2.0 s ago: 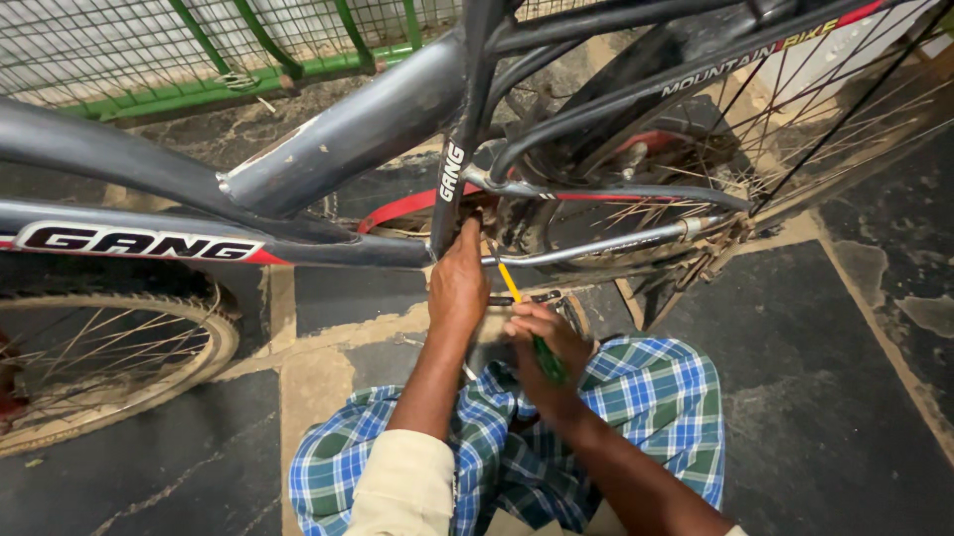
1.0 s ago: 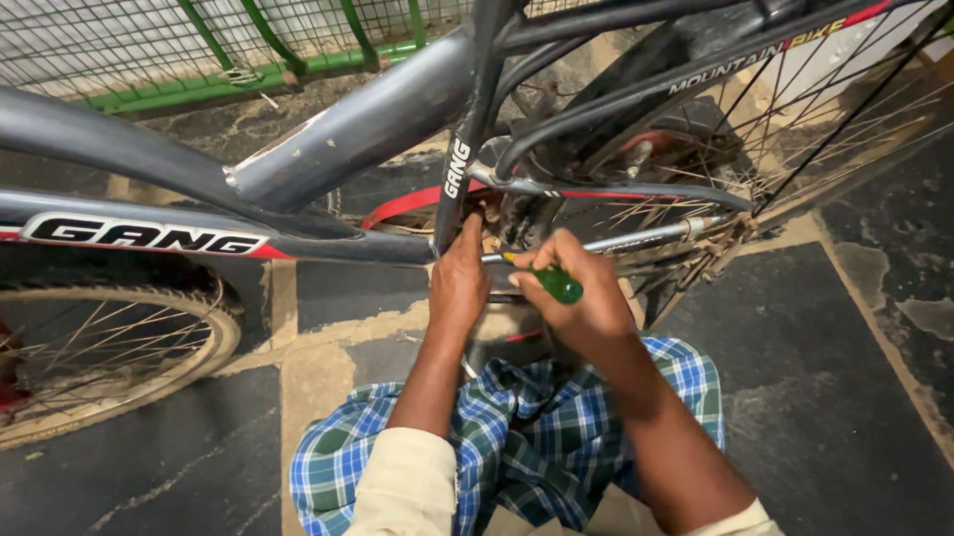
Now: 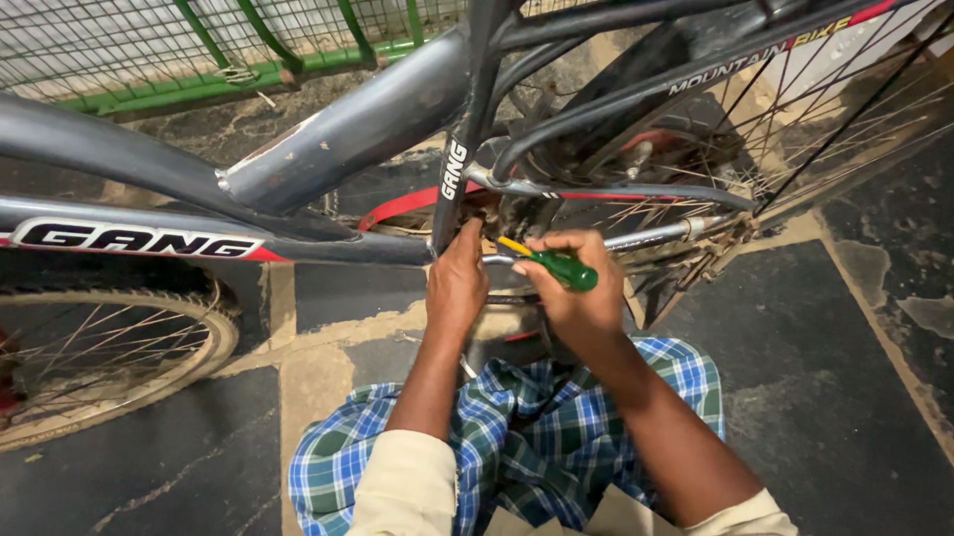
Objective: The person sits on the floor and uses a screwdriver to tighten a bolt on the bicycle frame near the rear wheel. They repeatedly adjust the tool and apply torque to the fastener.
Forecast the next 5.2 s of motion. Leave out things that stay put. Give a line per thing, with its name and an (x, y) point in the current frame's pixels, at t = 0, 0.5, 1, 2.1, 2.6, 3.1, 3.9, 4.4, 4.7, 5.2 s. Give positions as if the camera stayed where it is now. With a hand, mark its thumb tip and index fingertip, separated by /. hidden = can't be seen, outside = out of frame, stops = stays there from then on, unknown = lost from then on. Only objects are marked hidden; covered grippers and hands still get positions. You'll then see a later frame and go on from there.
screwdriver with green handle and yellow shaft: (543, 259) (533, 246) (476, 262) (490, 240) (485, 255) (509, 229) (486, 243) (491, 245) (499, 244) (513, 247)
left hand: (472, 254)/(476, 217) (477, 252)/(482, 219) (483, 257)/(481, 249) (485, 253)/(492, 241) (475, 254)/(485, 238) (485, 249)/(487, 230) (488, 253)/(488, 251) (483, 249)/(487, 237) (491, 255)/(487, 242) (491, 255)/(493, 237)
right hand: (524, 264)/(555, 244) (512, 252)/(538, 230) (484, 272)/(457, 208) (504, 244)/(475, 205) (502, 267)/(467, 232) (488, 241)/(494, 211) (483, 251)/(475, 195) (504, 243)/(487, 206) (504, 254)/(502, 224) (500, 254)/(519, 223)

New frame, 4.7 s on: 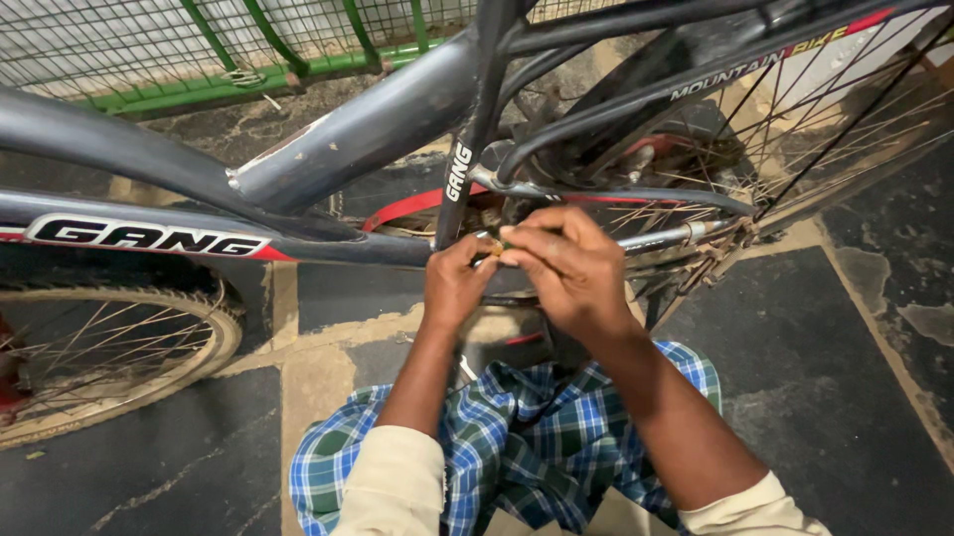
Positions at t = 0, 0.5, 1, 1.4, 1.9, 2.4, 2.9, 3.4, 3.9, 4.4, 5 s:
screwdriver with green handle and yellow shaft: (505, 246) (519, 249) (494, 269) (525, 240) (533, 235) (512, 247) (515, 250) (518, 249) (529, 267) (534, 261) (517, 227)
left hand: (496, 257)/(491, 245) (495, 257)/(497, 239) (498, 263)/(500, 243) (485, 245)/(489, 227) (483, 243)/(486, 225) (487, 246)/(491, 226) (485, 250)/(497, 232) (504, 260)/(504, 232) (517, 277)/(516, 253) (531, 270)/(534, 261) (497, 237)/(503, 220)
right hand: (509, 255)/(508, 226) (506, 256)/(525, 225) (493, 308)/(479, 291) (532, 232)/(543, 200) (539, 234)/(551, 204) (512, 262)/(516, 237) (510, 266)/(521, 245) (527, 258)/(526, 236) (528, 298)/(540, 271) (544, 290)/(550, 276) (532, 235)/(513, 208)

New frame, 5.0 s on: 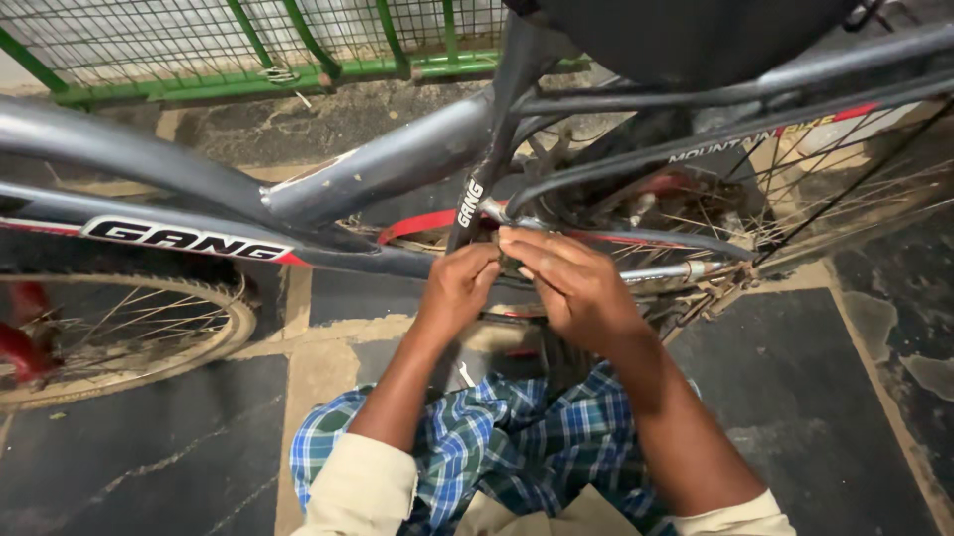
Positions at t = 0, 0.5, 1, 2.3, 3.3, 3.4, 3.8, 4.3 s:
screwdriver with green handle and yellow shaft: (510, 262) (511, 269) (487, 280) (496, 264) (500, 261) (498, 258) (476, 291) (488, 267)
left hand: (496, 262)/(502, 247) (499, 264)/(503, 250) (482, 271)/(490, 259) (486, 274)/(491, 259) (492, 271)/(492, 254) (491, 272)/(491, 250) (476, 278)/(484, 270) (479, 268)/(486, 248)
right hand: (524, 270)/(507, 245) (517, 277)/(513, 255) (498, 287)/(476, 256) (484, 292)/(467, 263) (482, 270)/(486, 230) (490, 272)/(488, 219) (490, 299)/(461, 268) (497, 275)/(478, 246)

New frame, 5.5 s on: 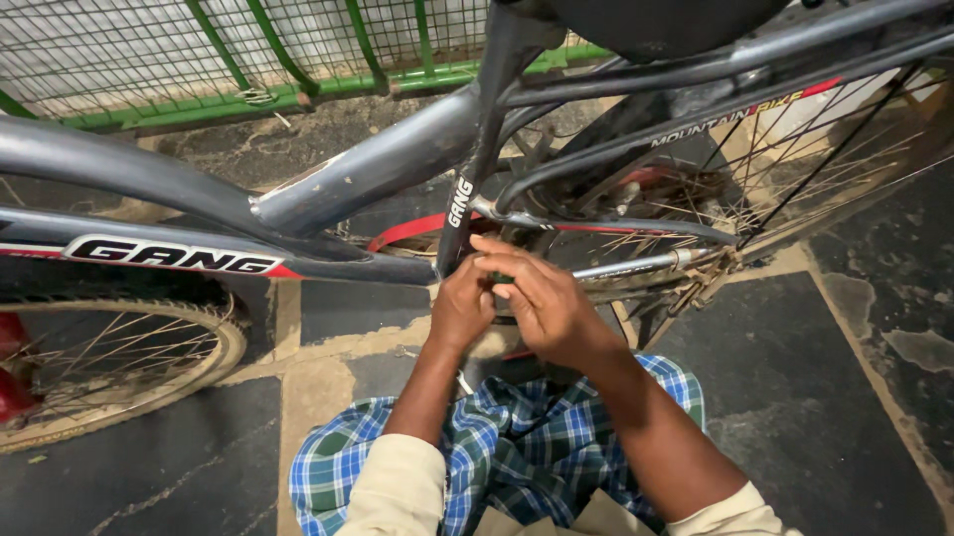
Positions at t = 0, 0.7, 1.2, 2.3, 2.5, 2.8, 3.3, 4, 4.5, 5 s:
screwdriver with green handle and yellow shaft: (495, 278) (501, 288) (507, 272) (517, 273) (523, 277) (516, 272) (514, 274) (511, 277) (503, 278) (544, 271)
left hand: (487, 284)/(493, 257) (492, 282)/(501, 253) (499, 277)/(499, 252) (498, 279)/(492, 261) (494, 276)/(495, 258) (495, 275)/(495, 261) (501, 280)/(498, 269) (462, 263)/(469, 250) stops
right hand: (500, 287)/(483, 257) (508, 295)/(493, 271) (504, 281)/(503, 255) (495, 300)/(491, 272) (509, 287)/(503, 266) (509, 293)/(504, 271) (493, 315)/(493, 302) (503, 306)/(516, 293) (496, 306)/(507, 288) (557, 275)/(586, 259)

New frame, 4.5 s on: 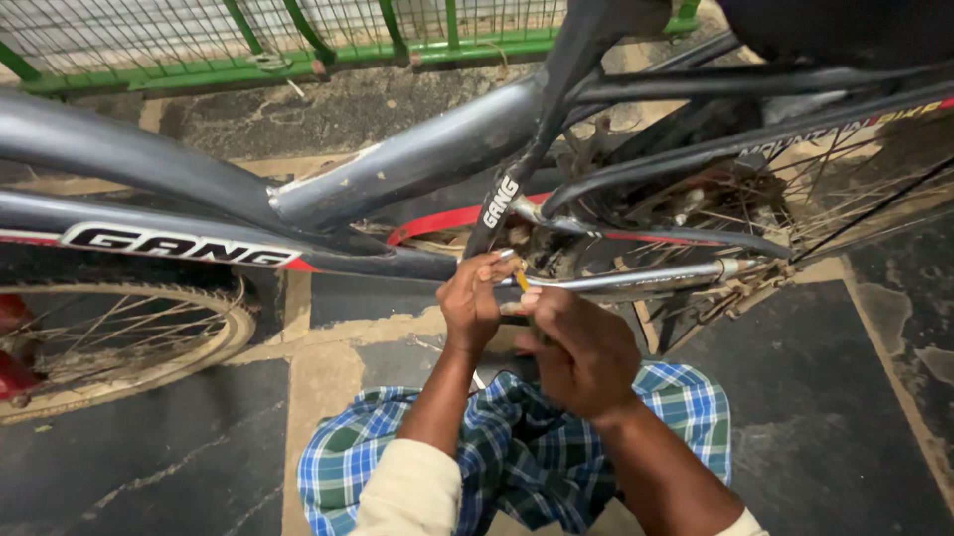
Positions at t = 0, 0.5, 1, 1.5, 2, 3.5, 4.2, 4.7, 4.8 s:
screwdriver with green handle and yellow shaft: (532, 293) (577, 288) (561, 303) (551, 326) (499, 344) hidden (552, 281) (566, 274) (566, 278)
left hand: (482, 262)/(495, 253) (478, 262)/(491, 253) (479, 265)/(492, 257) (484, 265)/(494, 258) (482, 264)/(492, 256) (516, 289)/(523, 274) (501, 282)/(515, 262) (468, 271)/(487, 276) (478, 270)/(492, 275)
right hand: (523, 324)/(536, 305) (590, 293)/(626, 279) (549, 313)/(585, 295) (533, 325)/(540, 322) (460, 401)/(469, 388) (527, 306)/(533, 297) (552, 283)/(568, 275) (570, 278)/(601, 266) (565, 279)/(593, 266)

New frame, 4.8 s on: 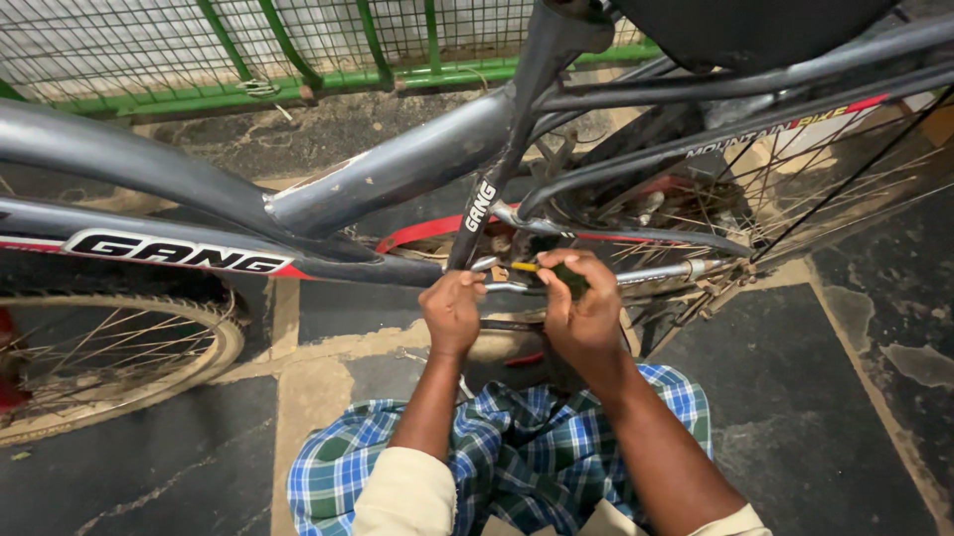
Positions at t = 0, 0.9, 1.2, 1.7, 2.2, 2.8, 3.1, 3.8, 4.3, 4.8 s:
screwdriver with green handle and yellow shaft: (547, 272) (534, 264) (530, 272) (528, 263) (537, 262) (548, 261) (554, 260) (525, 273) (547, 278) (531, 292)
left hand: (466, 272)/(479, 276) (498, 277)/(507, 259) (498, 271)/(508, 254) (498, 278)/(507, 262) (501, 273)/(506, 260) (492, 272)/(498, 256) (479, 267)/(484, 249) (489, 268)/(494, 257) (510, 274)/(507, 265) (502, 278)/(506, 261)
right hand: (547, 275)/(572, 259) (520, 266)/(535, 245) (520, 271)/(530, 253) (517, 267)/(531, 240) (519, 280)/(535, 266) (515, 285)/(525, 277) (549, 260)/(581, 248) (519, 276)/(543, 263) (539, 279)/(573, 268) (521, 300)/(541, 289)

